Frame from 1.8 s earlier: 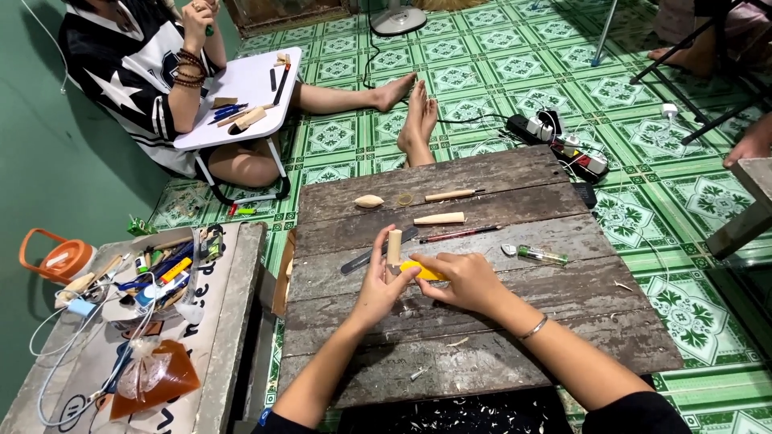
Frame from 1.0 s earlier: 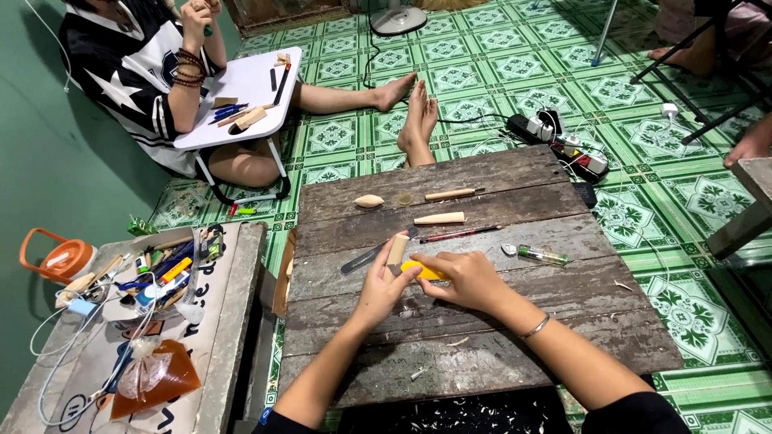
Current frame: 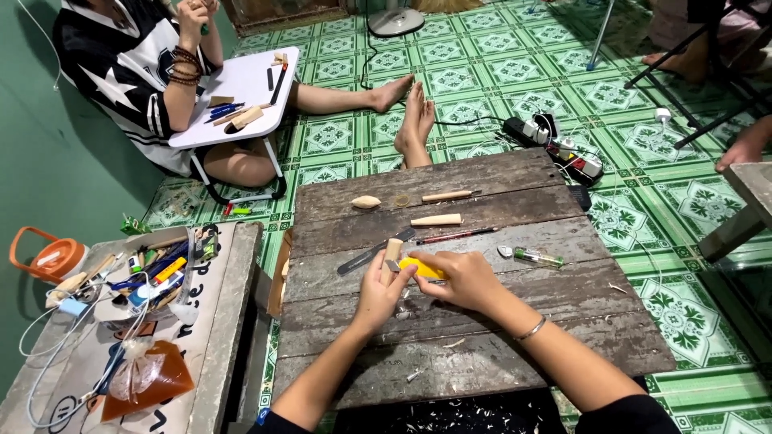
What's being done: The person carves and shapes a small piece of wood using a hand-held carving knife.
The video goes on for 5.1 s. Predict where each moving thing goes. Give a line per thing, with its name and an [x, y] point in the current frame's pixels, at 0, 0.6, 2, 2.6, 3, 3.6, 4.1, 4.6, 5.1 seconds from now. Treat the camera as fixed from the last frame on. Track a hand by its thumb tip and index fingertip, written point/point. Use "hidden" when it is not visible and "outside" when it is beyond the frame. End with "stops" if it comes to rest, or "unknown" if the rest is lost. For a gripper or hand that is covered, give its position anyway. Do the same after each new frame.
left hand: [418, 268]/[406, 258] [413, 267]/[397, 243] [372, 242]/[388, 230] [417, 266]/[407, 275] [407, 260]/[406, 276] [416, 260]/[395, 276] [412, 271]/[402, 244] [410, 261]/[403, 275] [414, 265]/[405, 277]

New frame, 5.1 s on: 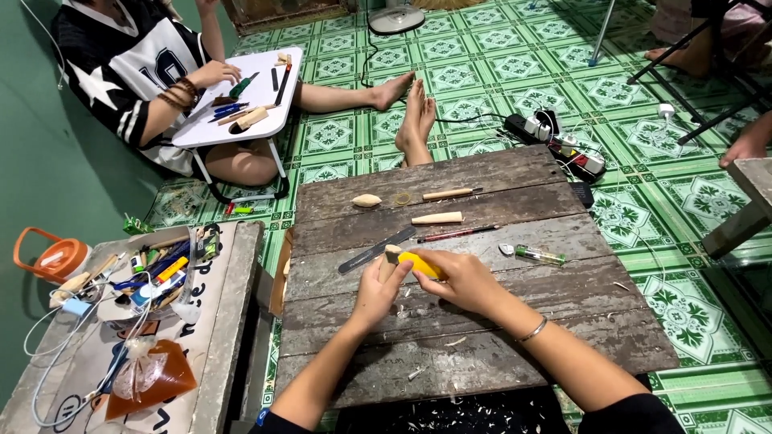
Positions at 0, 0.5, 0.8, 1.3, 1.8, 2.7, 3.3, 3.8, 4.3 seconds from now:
left hand: [414, 262]/[405, 274] [415, 265]/[408, 252] [413, 257]/[403, 260] [420, 258]/[405, 260] [410, 270]/[398, 238] [415, 271]/[400, 243] [421, 274]/[406, 272] [419, 273]/[407, 261] [419, 259]/[397, 277]

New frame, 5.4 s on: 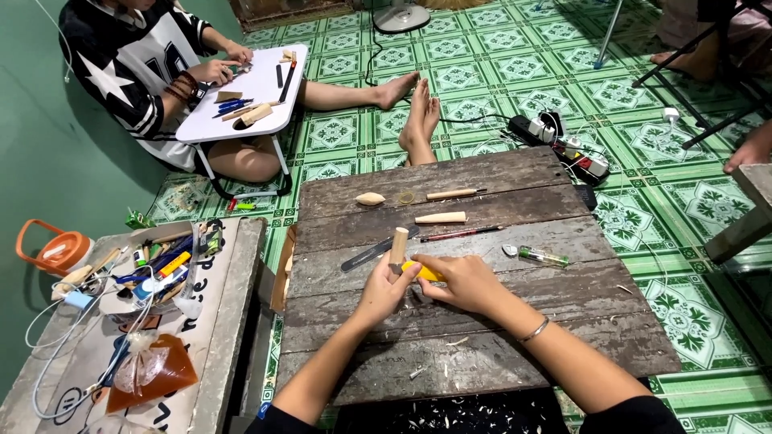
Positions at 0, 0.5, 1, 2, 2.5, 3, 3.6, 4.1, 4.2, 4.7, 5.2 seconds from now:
left hand: [423, 270]/[410, 272] [424, 263]/[409, 275] [421, 273]/[409, 275] [422, 269]/[408, 276] [419, 260]/[405, 280] [418, 277]/[410, 258] [413, 274]/[403, 238] [419, 277]/[412, 242] [419, 278]/[409, 237] [417, 274]/[403, 229] [413, 262]/[397, 226]
right hand: [424, 280]/[415, 259] [420, 280]/[415, 259] [422, 278]/[415, 259] [422, 277]/[416, 258] [419, 272]/[415, 250] [428, 284]/[431, 271] [424, 287]/[422, 269] [425, 289]/[423, 270] [425, 290]/[422, 271] [423, 288]/[421, 270] [419, 279]/[416, 260]

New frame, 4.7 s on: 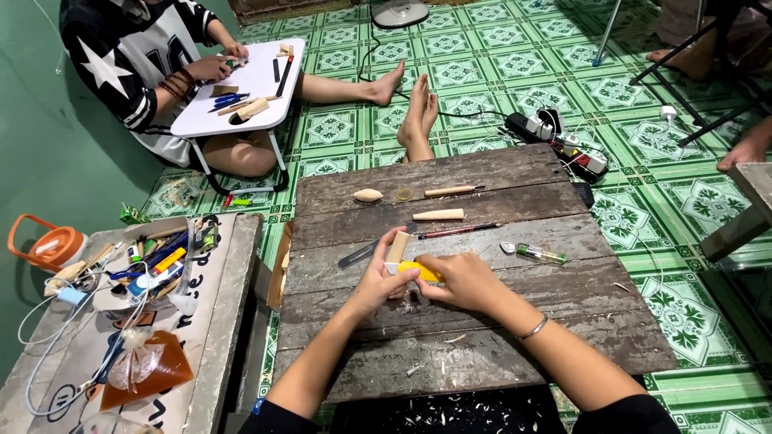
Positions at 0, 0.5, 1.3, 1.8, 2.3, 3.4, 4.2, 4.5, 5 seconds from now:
yellow utility knife: [417, 271] [416, 262] [418, 270] [414, 268] [419, 271] [441, 238] [421, 269] stops
left hand: [416, 269]/[402, 224] [412, 258]/[397, 221] [415, 266]/[398, 221] [414, 266]/[395, 219] [419, 272]/[399, 223] [400, 250]/[396, 229] [374, 239]/[410, 242] [383, 241]/[409, 236] [387, 242]/[413, 235]
right hand: [422, 284]/[420, 266] [418, 274]/[415, 255] [421, 283]/[419, 265] [416, 280]/[413, 259] [423, 282]/[421, 264] [438, 247]/[434, 234] [423, 279]/[421, 264] stops

